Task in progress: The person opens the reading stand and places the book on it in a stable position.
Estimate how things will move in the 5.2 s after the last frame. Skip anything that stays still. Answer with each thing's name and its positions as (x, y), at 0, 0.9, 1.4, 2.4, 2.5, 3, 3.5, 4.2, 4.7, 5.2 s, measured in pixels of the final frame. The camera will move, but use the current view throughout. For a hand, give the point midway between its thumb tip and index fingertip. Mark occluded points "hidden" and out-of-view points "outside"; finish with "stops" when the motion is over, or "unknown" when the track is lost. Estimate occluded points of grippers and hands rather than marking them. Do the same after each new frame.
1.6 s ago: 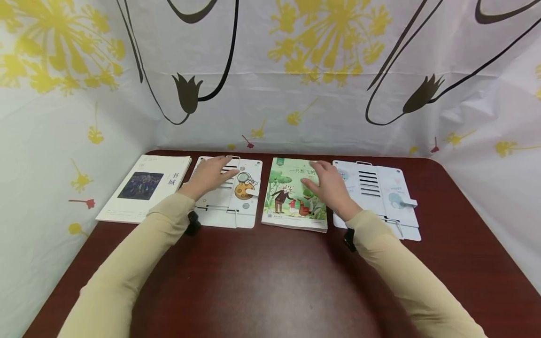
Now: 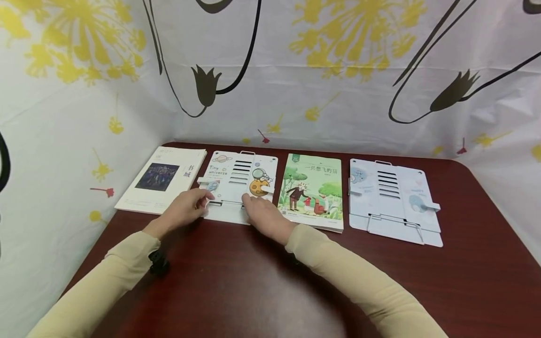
left hand: (213, 205) (211, 214) (206, 175) (210, 171) (210, 171) (208, 167) (205, 165) (200, 169) (189, 129) (249, 143)
right hand: (253, 211) (252, 217) (283, 181) (281, 179) (281, 179) (279, 177) (280, 177) (278, 180) (277, 183) (277, 186)

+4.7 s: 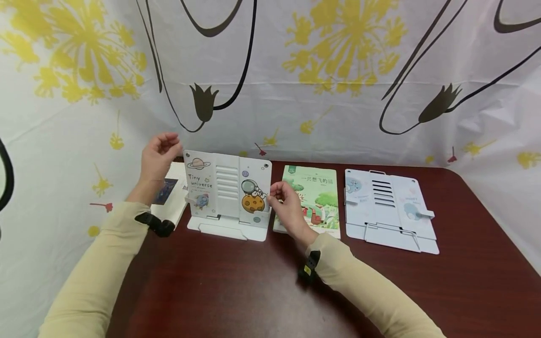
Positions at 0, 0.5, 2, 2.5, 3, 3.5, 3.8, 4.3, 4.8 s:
white reading stand with astronaut print: (227, 192) (227, 192) (228, 195) (224, 199) (221, 203) (217, 208) (216, 210) (213, 212) (213, 215)
left hand: (188, 143) (245, 155) (253, 166) (249, 173) (243, 181) (236, 189) (233, 193) (226, 197) (224, 201)
right hand: (274, 193) (274, 196) (272, 203) (271, 206) (284, 182) (279, 182) (277, 184) (274, 188) (280, 190)

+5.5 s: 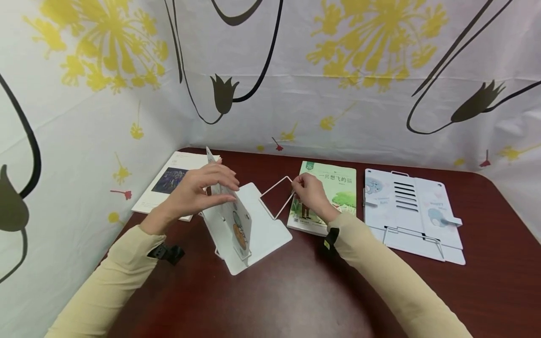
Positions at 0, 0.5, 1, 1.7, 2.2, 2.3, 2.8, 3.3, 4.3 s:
white reading stand with astronaut print: (231, 209) (231, 210) (229, 211) (228, 213) (225, 216) (225, 216) stops
left hand: (239, 195) (236, 194) (233, 196) (230, 197) (228, 200) (228, 201) (231, 203) (230, 205) (238, 210)
right hand: (298, 185) (298, 191) (285, 214) (277, 222) (273, 230) (272, 231) (270, 236) (267, 238) (264, 243)

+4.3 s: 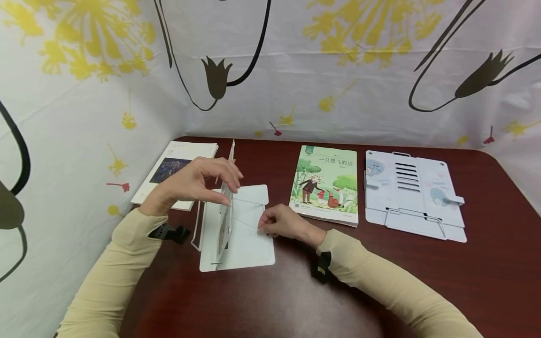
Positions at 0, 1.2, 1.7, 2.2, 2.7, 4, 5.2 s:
white reading stand with astronaut print: (226, 209) (227, 211) (229, 211) (228, 211) (227, 212) (230, 209) (235, 202)
left hand: (236, 199) (242, 203) (247, 204) (248, 204) (249, 203) (235, 163) (235, 163)
right hand: (265, 232) (262, 234) (261, 235) (261, 235) (262, 235) (240, 258) (250, 240)

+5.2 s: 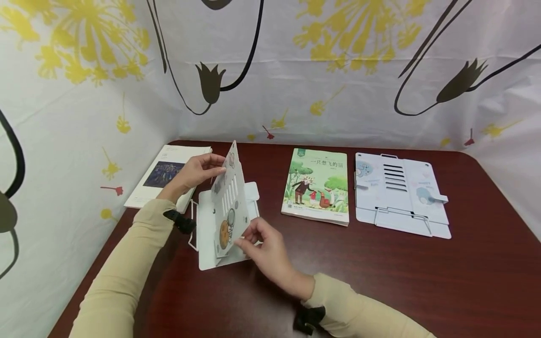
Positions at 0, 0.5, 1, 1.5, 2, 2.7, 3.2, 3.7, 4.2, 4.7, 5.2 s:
white reading stand with astronaut print: (229, 203) (231, 188) (232, 181) (234, 173) (236, 170) stops
white book with dark cover picture: (168, 176) (168, 176) (168, 176) (168, 176) (168, 176) (168, 176) (168, 176) (168, 176) (168, 176) (168, 176) (156, 173)
left hand: (229, 166) (217, 158) (207, 158) (202, 160) (201, 162) (202, 161) (202, 160) (190, 161) (146, 174) (143, 178) (144, 179)
right hand: (245, 239) (266, 209) (274, 186) (280, 165) (281, 159) (280, 160) (280, 160) (282, 158) (223, 184) (188, 199) (190, 197)

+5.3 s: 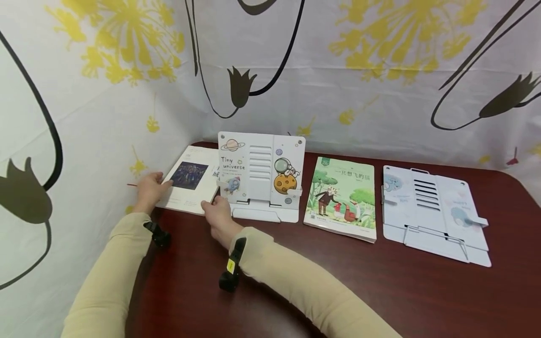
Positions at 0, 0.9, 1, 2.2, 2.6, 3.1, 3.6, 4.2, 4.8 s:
white book with dark cover picture: (191, 177) (191, 180) (191, 180) (173, 190) (172, 177) (201, 150) (241, 135) (256, 132) (259, 143)
left hand: (170, 178) (170, 181) (170, 182) (148, 198) (140, 188) (170, 167) (210, 151) (225, 148) (227, 156)
right hand: (214, 199) (215, 199) (214, 199) (202, 208) (208, 200) (246, 175) (284, 160) (298, 160) (298, 169)

